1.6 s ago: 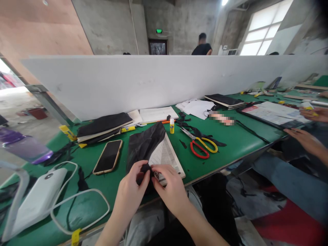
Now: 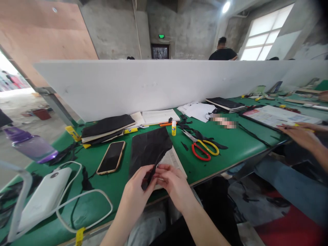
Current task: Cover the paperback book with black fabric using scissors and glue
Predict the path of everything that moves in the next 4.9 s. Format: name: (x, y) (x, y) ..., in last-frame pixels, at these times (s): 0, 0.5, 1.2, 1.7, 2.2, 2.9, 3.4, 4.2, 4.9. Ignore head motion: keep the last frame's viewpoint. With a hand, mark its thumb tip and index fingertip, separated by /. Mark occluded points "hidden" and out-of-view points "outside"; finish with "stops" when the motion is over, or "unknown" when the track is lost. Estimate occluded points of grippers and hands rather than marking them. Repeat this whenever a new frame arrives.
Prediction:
black fabric sheet: (149, 154) (150, 150) (151, 147) (154, 146) stops
left hand: (156, 177)/(155, 168) (152, 169)/(149, 157) (162, 156)/(161, 151) (165, 160)/(167, 154) (167, 161)/(170, 155) (167, 159)/(171, 154) (167, 166)/(163, 159) (167, 162)/(169, 153) (168, 163)/(169, 154)
right hand: (161, 175)/(160, 167) (172, 152)/(172, 140) (171, 148)/(169, 148) (174, 152)/(171, 153) (174, 154)/(172, 156) (182, 151)/(179, 147) (175, 153)/(174, 152) (175, 148)/(180, 156) (181, 154)/(176, 149)

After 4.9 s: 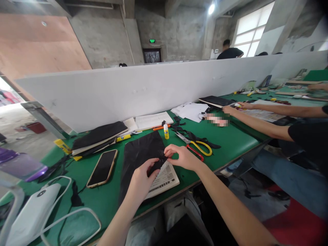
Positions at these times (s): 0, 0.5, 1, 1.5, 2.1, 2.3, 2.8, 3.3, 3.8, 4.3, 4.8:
black fabric sheet: (142, 154) (141, 155) (140, 158) (140, 159) (141, 159) (141, 159) (140, 160) (140, 160) (141, 160) (143, 162) (143, 162)
left hand: (157, 170)/(158, 161) (158, 172)/(156, 157) (157, 173)/(158, 158) (158, 173)/(159, 160) (159, 174)/(160, 162) (159, 175)/(159, 161) (161, 176)/(158, 161) (160, 175)/(158, 160) (151, 181)/(151, 175) (144, 187)/(151, 175) (150, 187)/(154, 177)
right hand: (169, 160)/(164, 155) (166, 158)/(165, 160) (166, 160)/(166, 162) (167, 160)/(165, 162) (166, 157)/(165, 159) (166, 158)/(165, 160) (162, 169)/(160, 176) (160, 167)/(160, 167) (160, 169)/(158, 170) (168, 174)/(166, 168) (163, 172)/(165, 178)

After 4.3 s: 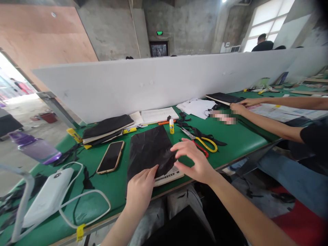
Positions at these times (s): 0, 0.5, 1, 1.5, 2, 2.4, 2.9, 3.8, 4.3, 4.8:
left hand: (151, 176)/(157, 166) (156, 177)/(160, 167) (156, 177)/(158, 173) (156, 182)/(159, 175) (144, 191)/(153, 181) (142, 193)/(152, 182) (153, 192)/(155, 178) (164, 172)/(167, 171) (165, 171)/(165, 165) (164, 172)/(163, 165)
right hand: (175, 165)/(174, 159) (169, 164)/(170, 170) (169, 166)/(166, 168) (179, 172)/(173, 170) (183, 173)/(175, 171) (183, 173)/(174, 172) (185, 173)/(176, 172) (180, 163)/(173, 163) (173, 159)/(172, 159) (174, 157)/(172, 156)

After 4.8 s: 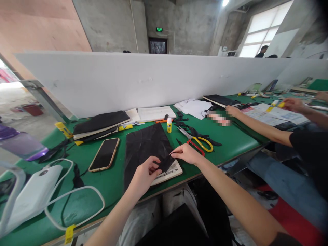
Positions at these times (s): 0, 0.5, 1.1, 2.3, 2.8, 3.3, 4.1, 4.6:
yellow and white glue stick: (169, 125) (169, 125) (168, 124) (174, 166) (161, 159) (153, 164) (159, 159) (155, 166)
left hand: (161, 170)/(160, 164) (161, 170)/(163, 168) (163, 172)/(162, 168) (155, 162)/(155, 165) (148, 158)/(150, 154) (148, 167)/(151, 152) stops
right hand: (171, 156)/(170, 155) (193, 133)/(191, 131) (168, 128)/(170, 127) (175, 164)/(172, 162) (155, 158)/(156, 157) (150, 165)/(148, 161) (155, 159)/(157, 150) (150, 168)/(148, 160)

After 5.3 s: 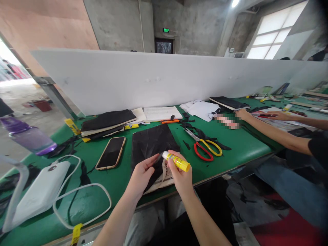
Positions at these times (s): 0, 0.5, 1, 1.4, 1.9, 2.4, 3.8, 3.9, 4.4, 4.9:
black fabric sheet: (151, 147) (151, 147) (152, 149) (152, 149) (151, 148) (151, 149) (153, 149) (153, 150) (156, 153) (156, 153)
yellow and white glue stick: (176, 161) (178, 164) (171, 164) (171, 162) (182, 156) (174, 164) (193, 153) (193, 153) (206, 145) (195, 145)
left hand: (156, 170)/(160, 154) (157, 170)/(158, 152) (159, 164)/(163, 155) (160, 165)/(162, 156) (158, 164)/(161, 153) (157, 164)/(159, 155) (168, 176)/(164, 155) (171, 182)/(161, 154) (164, 177)/(167, 168) (162, 178)/(169, 171)
right hand: (170, 159)/(169, 151) (171, 162)/(170, 155) (165, 164)/(163, 156) (165, 161)/(166, 150) (177, 154)/(177, 145) (168, 163)/(165, 157) (190, 149)/(191, 140) (189, 150)/(190, 141) (206, 149)/(205, 136) (193, 149)/(198, 146)

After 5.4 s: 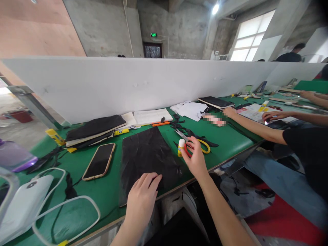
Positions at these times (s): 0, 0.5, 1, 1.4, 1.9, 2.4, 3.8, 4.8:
left hand: (151, 186)/(161, 175) (155, 186)/(161, 176) (158, 186)/(157, 175) (155, 183)/(158, 180) (152, 186)/(154, 179) (149, 186)/(155, 173) (152, 187)/(160, 178) (151, 190)/(159, 181)
right hand: (184, 150)/(191, 137) (168, 186)/(161, 176) (169, 169)/(166, 172) (169, 175)/(161, 169) (167, 173)/(164, 174) (171, 174)/(164, 173) (178, 173)/(170, 172) (182, 177)/(173, 174)

